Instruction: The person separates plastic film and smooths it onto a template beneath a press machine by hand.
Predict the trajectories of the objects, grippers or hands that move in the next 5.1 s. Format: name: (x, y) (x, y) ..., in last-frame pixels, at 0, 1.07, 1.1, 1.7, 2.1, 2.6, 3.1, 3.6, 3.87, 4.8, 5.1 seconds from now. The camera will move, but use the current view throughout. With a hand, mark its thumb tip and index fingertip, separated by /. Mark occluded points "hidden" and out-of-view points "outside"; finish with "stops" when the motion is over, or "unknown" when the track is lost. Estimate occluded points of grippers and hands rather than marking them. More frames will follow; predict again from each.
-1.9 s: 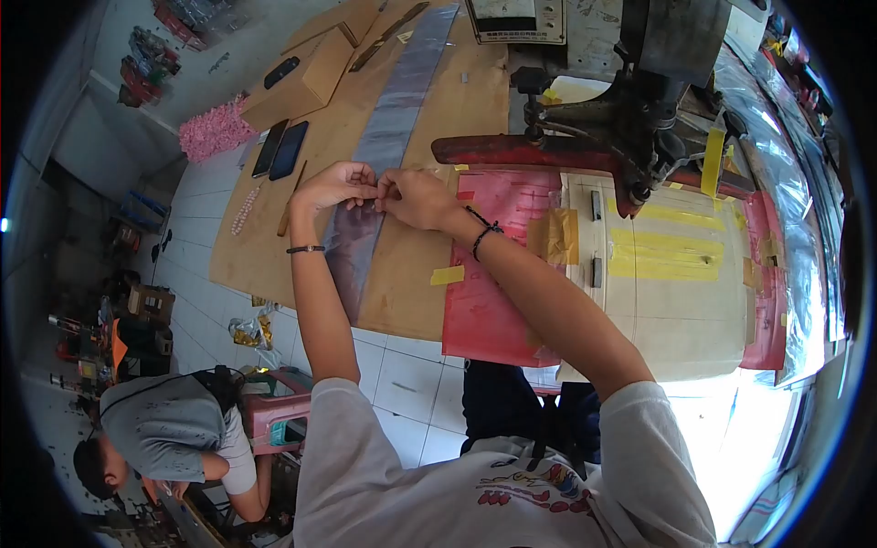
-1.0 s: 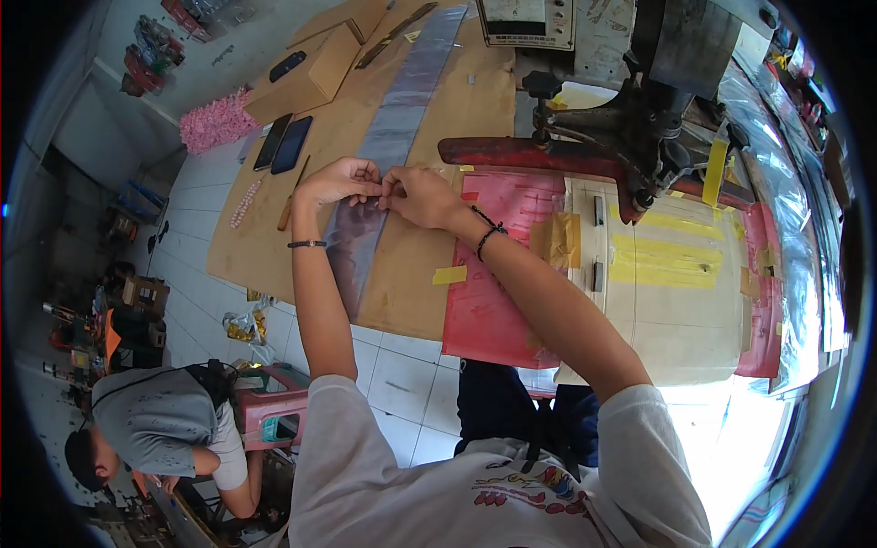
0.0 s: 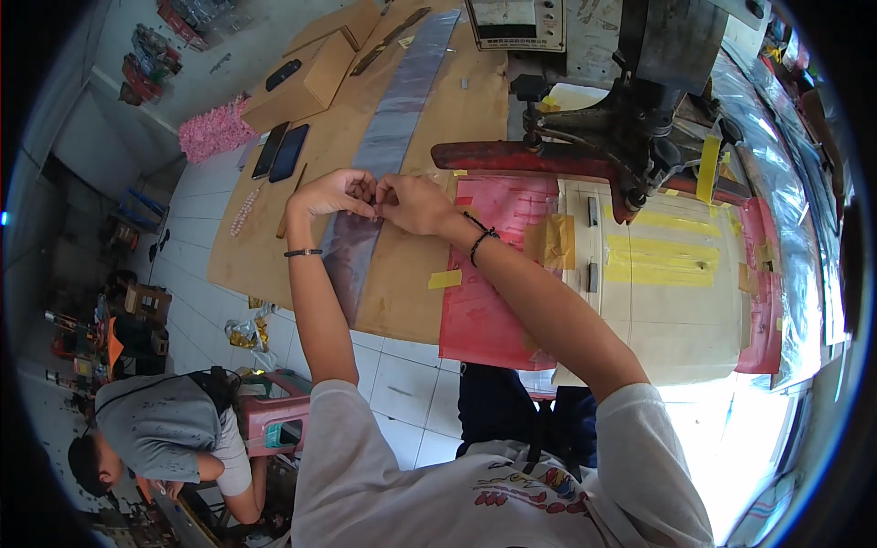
clear plastic film strip: (374, 178) (374, 180) (374, 180) (374, 180) (373, 179) (374, 185) (369, 210) (355, 201) (342, 236) (510, 378) (536, 378)
left hand: (373, 217)/(375, 199) (372, 220)/(376, 201) (372, 220)/(376, 201) (368, 222)/(377, 202) (368, 222)/(378, 201) (371, 207)/(371, 208) (382, 270)/(369, 235) (362, 280)/(359, 263) (375, 317)/(376, 307) (491, 396)/(492, 343) (525, 381)/(510, 327)
right hand: (379, 211)/(384, 204) (380, 213)/(382, 205) (379, 213)/(382, 205) (378, 214)/(382, 204) (374, 214)/(381, 203) (376, 189)/(389, 180) (368, 200)/(375, 199) (344, 180)/(370, 191) (325, 209)/(362, 222) (535, 386)/(543, 352) (565, 385)/(576, 352)

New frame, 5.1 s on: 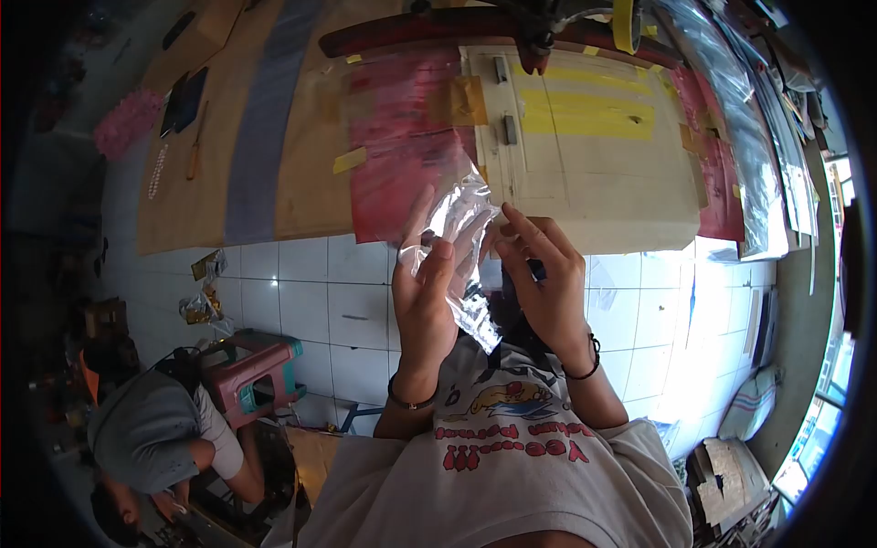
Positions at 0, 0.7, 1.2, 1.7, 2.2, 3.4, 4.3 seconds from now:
clear plastic film strip: (463, 240) (469, 217) (475, 214) (454, 232) (426, 221) (473, 97) (463, 275)
left hand: (448, 240)/(423, 189) (475, 243)/(456, 192) (469, 243)/(471, 214) (433, 224)/(430, 191) (413, 211)/(431, 181) (142, 110)/(146, 109) (292, 66)/(259, 31)
right hand: (501, 247)/(505, 205) (493, 226)/(499, 181) (498, 201)/(499, 196) (470, 251)/(471, 228) (435, 272)/(437, 239) (769, 351)/(773, 330) (713, 295)/(710, 270)

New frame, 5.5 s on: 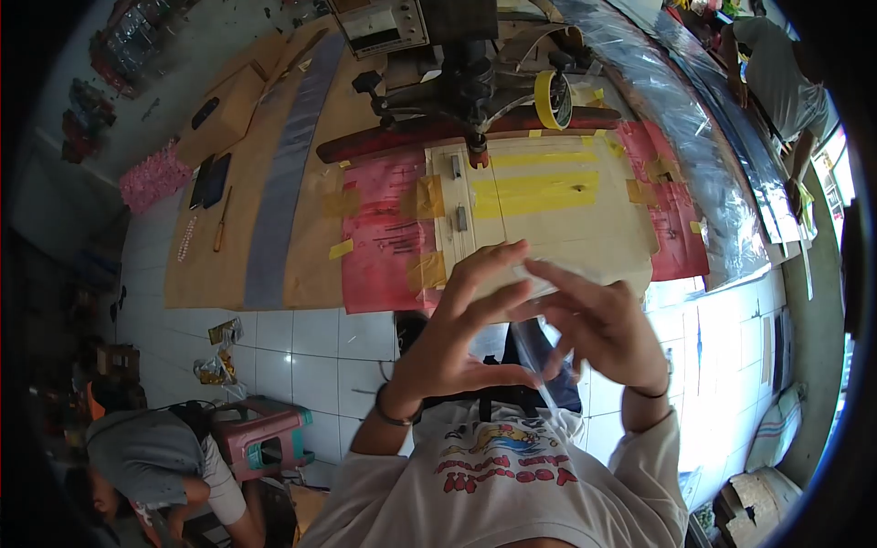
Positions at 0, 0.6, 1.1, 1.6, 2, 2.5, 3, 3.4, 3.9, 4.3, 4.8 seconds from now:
clear plastic film strip: (534, 342) (568, 361) (495, 399) (429, 316) (552, 352) (523, 350) (521, 348) (513, 341) (512, 306) (512, 290) (517, 287)
left hand: (536, 390)/(535, 281) (476, 344)/(507, 314) (161, 448)/(180, 438) (152, 458)/(117, 335) (508, 338)/(491, 277) (462, 312)/(498, 299) (504, 315)/(511, 302) (437, 287)/(450, 280) (518, 272)/(510, 233) (524, 293)/(525, 259) (527, 293)/(521, 253)
right hand: (557, 317)/(527, 262) (590, 362)/(594, 296) (568, 371)/(571, 347) (517, 329)/(518, 322) (553, 342)/(568, 289) (532, 368)/(529, 300) (551, 331)/(575, 243) (542, 304)/(537, 293) (558, 250)/(565, 221) (535, 196)/(542, 154) (515, 225)/(511, 191)

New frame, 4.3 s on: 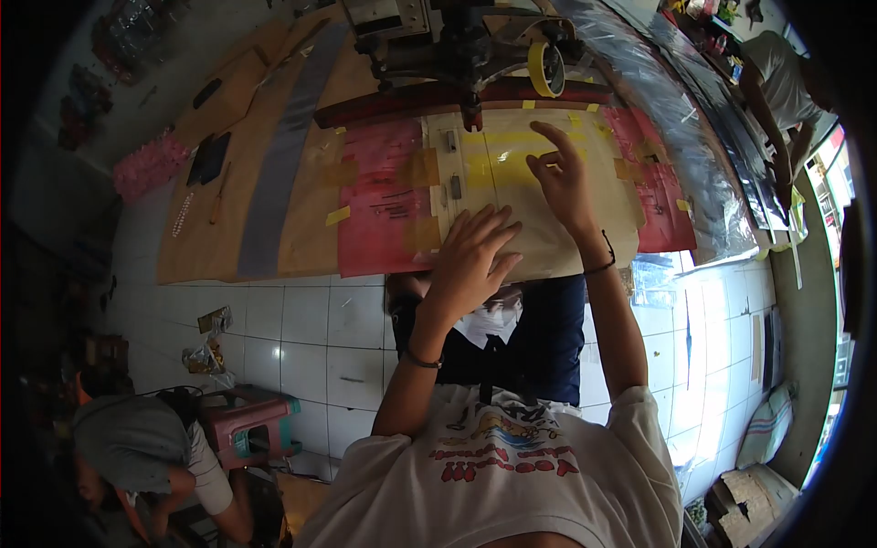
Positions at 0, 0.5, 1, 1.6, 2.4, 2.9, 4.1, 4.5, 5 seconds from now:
clear plastic film strip: (504, 253) (509, 252) (500, 221) (485, 196) stops
left hand: (517, 256)/(517, 223) (519, 256)/(513, 218) (499, 230)/(504, 196) (481, 192)/(482, 181) (482, 202)/(481, 169) (482, 192)/(479, 162) (483, 204)/(489, 187) (475, 198)/(476, 184) (473, 220)/(478, 189)
right hand: (526, 164)/(533, 126) (507, 193)/(504, 162) (495, 163)/(489, 136) (494, 159)/(485, 147) (510, 192)/(495, 162) (509, 183)/(493, 154) (507, 170)/(497, 144) (510, 165)/(498, 143) (515, 164)/(505, 145)

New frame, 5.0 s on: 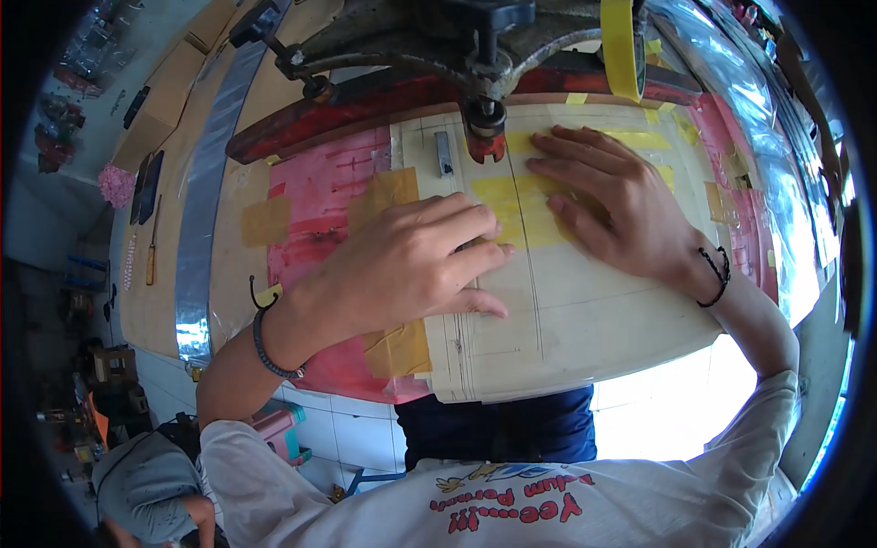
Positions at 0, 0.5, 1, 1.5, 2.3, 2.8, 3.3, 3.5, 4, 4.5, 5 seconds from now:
left hand: (485, 313)/(497, 258) (490, 317)/(492, 259) (497, 312)/(492, 255) (501, 320)/(520, 257) (494, 392)/(551, 277) (515, 322)/(528, 206) (516, 308)/(515, 199) (504, 290)/(508, 201) (501, 278)/(503, 197) (501, 279)/(500, 198) (499, 280)/(496, 201)
right hand: (562, 200)/(544, 162) (563, 197)/(543, 166) (564, 196)/(541, 165) (565, 198)/(544, 168) (562, 217)/(544, 184) (563, 199)/(539, 159) (556, 203)/(530, 160) (554, 202)/(528, 161) (559, 207)/(534, 187) stops

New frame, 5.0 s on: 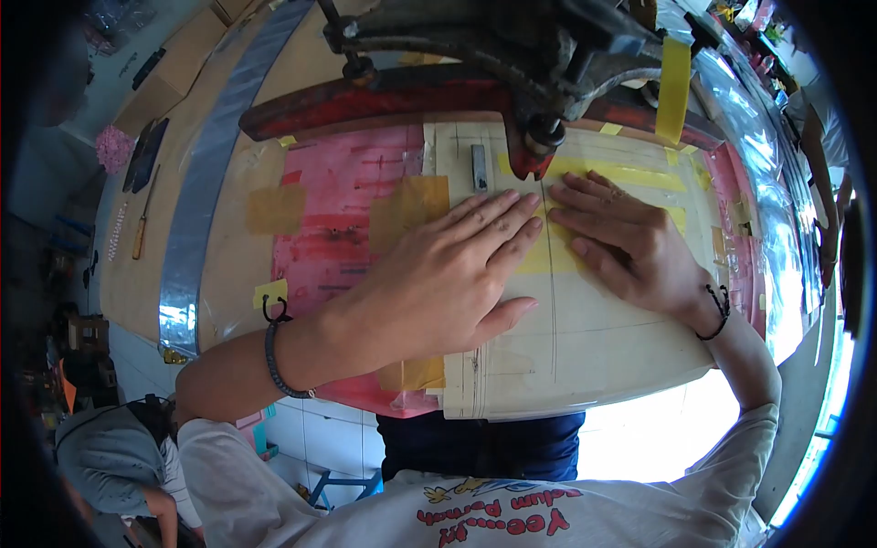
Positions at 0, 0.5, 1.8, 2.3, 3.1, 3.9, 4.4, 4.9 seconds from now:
left hand: (520, 301)/(527, 222) (517, 300)/(533, 229) (518, 300)/(533, 232) (516, 300)/(536, 238) (508, 299)/(541, 241) (510, 301)/(543, 240) (512, 303)/(542, 246) (510, 303)/(543, 257)
right hand: (579, 243)/(561, 211) (583, 244)/(562, 214) (584, 243)/(563, 208) (583, 241)/(567, 207) (582, 244)/(566, 220) (575, 277)/(569, 244) (577, 276)/(572, 251) (577, 275)/(576, 259)

